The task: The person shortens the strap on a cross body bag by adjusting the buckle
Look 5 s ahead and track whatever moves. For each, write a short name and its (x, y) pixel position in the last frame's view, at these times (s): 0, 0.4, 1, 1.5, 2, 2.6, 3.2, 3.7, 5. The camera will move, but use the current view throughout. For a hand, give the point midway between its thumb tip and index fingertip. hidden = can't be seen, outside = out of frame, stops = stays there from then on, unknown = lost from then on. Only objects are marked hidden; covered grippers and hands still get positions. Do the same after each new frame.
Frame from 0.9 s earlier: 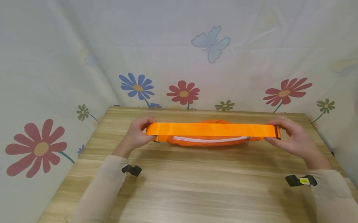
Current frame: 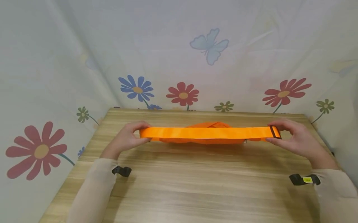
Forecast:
orange cross body bag: (209, 133) (209, 133) (210, 134) (209, 133) (210, 134) (207, 134) (206, 135) (203, 138) (204, 138)
left hand: (150, 134) (150, 134) (150, 135) (148, 134) (149, 135) (145, 136) (146, 141) (145, 146) (147, 148)
right hand: (262, 133) (264, 131) (265, 132) (265, 132) (264, 136) (262, 138) (258, 146) (254, 152) (252, 152)

